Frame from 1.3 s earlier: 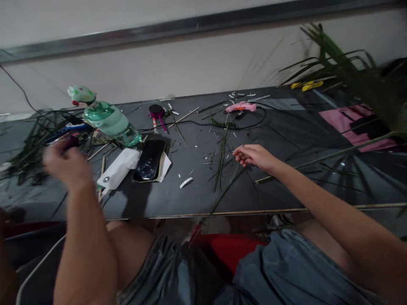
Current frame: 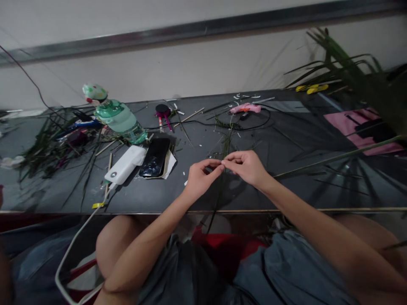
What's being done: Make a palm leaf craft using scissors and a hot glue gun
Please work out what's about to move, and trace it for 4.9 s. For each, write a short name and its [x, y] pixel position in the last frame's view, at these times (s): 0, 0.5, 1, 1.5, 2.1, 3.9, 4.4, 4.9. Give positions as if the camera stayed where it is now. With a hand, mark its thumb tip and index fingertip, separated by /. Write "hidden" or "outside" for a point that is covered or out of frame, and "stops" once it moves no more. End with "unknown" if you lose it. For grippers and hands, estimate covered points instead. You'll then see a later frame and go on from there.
long green palm leaf strip: [219, 188] [224, 190] [228, 190] [228, 192] [227, 199] [223, 198] stops
right hand: [221, 162]/[222, 166] [222, 169]/[223, 170] [224, 170]/[225, 174] [225, 171]/[225, 174] [224, 172]/[225, 175] [247, 153]/[249, 157] [262, 153]/[263, 158] [248, 168]/[241, 158]

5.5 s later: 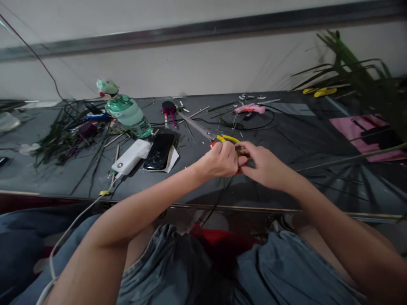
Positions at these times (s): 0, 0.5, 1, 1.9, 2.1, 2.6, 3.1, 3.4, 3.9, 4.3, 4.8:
red and yellow handled scissors: [216, 142] [280, 123] hidden hidden [247, 168] [244, 169] [245, 163] [237, 160] [232, 158] [254, 130] [252, 132]
long green palm leaf strip: [220, 197] [216, 200] [209, 204] [194, 188] [194, 192] [195, 194] [197, 189] [200, 175] [211, 153] [231, 134] [191, 146]
left hand: [249, 158]/[233, 163] [229, 166]/[224, 160] [233, 161]/[232, 164] [211, 143]/[209, 153] [216, 150]/[216, 157] [218, 152]/[221, 158] [215, 149]/[217, 154] [204, 131]/[206, 136] [200, 132]/[207, 138] [227, 167]/[223, 169] [214, 153]/[212, 157]
right hand: [240, 164]/[234, 153] [253, 154]/[260, 148] unknown

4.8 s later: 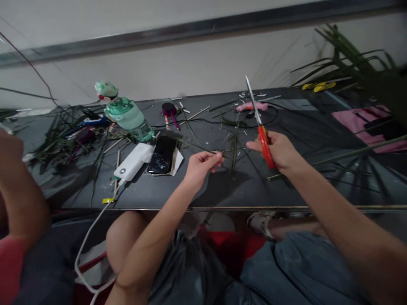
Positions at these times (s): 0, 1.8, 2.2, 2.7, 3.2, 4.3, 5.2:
red and yellow handled scissors: [261, 129] [265, 159] [292, 150] [338, 138] [364, 160] hidden [268, 163]
long green palm leaf strip: [198, 147] [198, 156] [229, 153] [204, 147] [200, 141] stops
green palm leaf strip: [257, 162] [257, 162] [257, 162] [257, 162] [262, 170] [215, 193] [211, 190]
left hand: [224, 153]/[221, 157] [223, 149]/[214, 158] [246, 186]/[243, 190] [204, 164]/[195, 176] [262, 174]/[265, 172] [229, 157]/[221, 171] [229, 155]/[219, 168]
right hand: [242, 145]/[256, 143] [254, 155]/[256, 176] [286, 154]/[303, 157] [318, 141]/[324, 150] [343, 160]/[341, 174] unknown

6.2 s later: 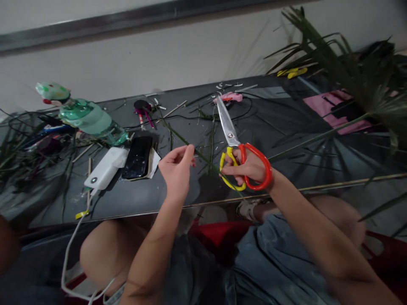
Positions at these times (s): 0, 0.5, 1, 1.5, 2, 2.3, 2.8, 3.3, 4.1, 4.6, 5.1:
red and yellow handled scissors: [236, 147] [228, 140] [240, 165] [230, 173] [250, 150] [258, 140] [261, 143] stops
green palm leaf strip: [189, 146] [191, 155] [161, 152] [161, 157] [168, 164] [159, 155] [221, 204] [197, 181] [159, 186] [159, 185] [161, 184]
left hand: [193, 145]/[193, 148] [212, 156]/[210, 165] [179, 139]/[187, 148] [182, 139]/[188, 147] [194, 142]/[197, 151] [192, 157]/[189, 169] [234, 230]/[221, 243] [198, 182]/[205, 184] [160, 182]/[166, 182] stops
right hand: [218, 174]/[229, 164] [214, 171]/[223, 159] [242, 172]/[226, 181] [230, 185]/[223, 187] unknown

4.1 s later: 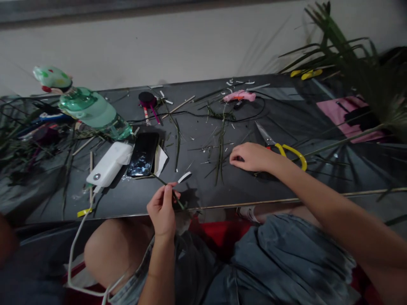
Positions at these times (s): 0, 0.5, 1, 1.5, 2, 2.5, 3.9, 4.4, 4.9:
pink hot glue gun: [240, 96] [240, 96] [240, 96] [240, 96] [240, 96] [240, 96] [258, 82] [262, 82] [266, 83]
green palm leaf strip: [169, 189] [170, 188] [172, 187] [172, 187] [202, 189] [222, 207] [211, 207] [205, 208] [209, 205]
woven palm leaf craft: [222, 125] [224, 126] [224, 125] [222, 126] [215, 125] [218, 142] stops
left hand: [169, 184]/[175, 183] [171, 184]/[176, 184] [173, 184]/[178, 183] [174, 185]/[180, 185] [205, 181]/[203, 178] [219, 187]/[221, 184] [210, 185]/[213, 192] [204, 183]/[207, 191] [219, 198]/[222, 196]
right hand: [231, 160]/[232, 163] [223, 153]/[216, 156] [223, 140]/[220, 138] [221, 130]/[219, 132] [213, 130]/[211, 130] [222, 184]/[223, 192] [246, 70]/[263, 69] unknown

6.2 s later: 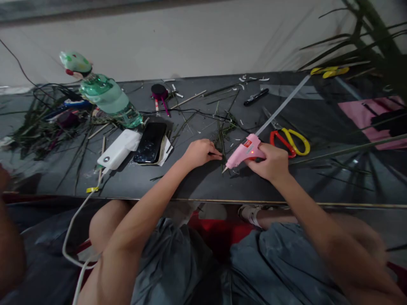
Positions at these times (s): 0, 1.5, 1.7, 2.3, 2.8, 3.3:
pink hot glue gun: [247, 151] [249, 156] [249, 156] [272, 140] [258, 95] [259, 113]
left hand: [221, 157]/[222, 155] [222, 157]/[223, 156] [222, 157]/[223, 156] [223, 157]/[223, 156] [223, 154]/[222, 154] [233, 163]/[216, 161]
right hand: [246, 156]/[254, 153] [253, 158]/[256, 159] [253, 159]/[256, 158] [261, 147]/[270, 153] [253, 103]/[264, 111] [219, 159]/[218, 157]

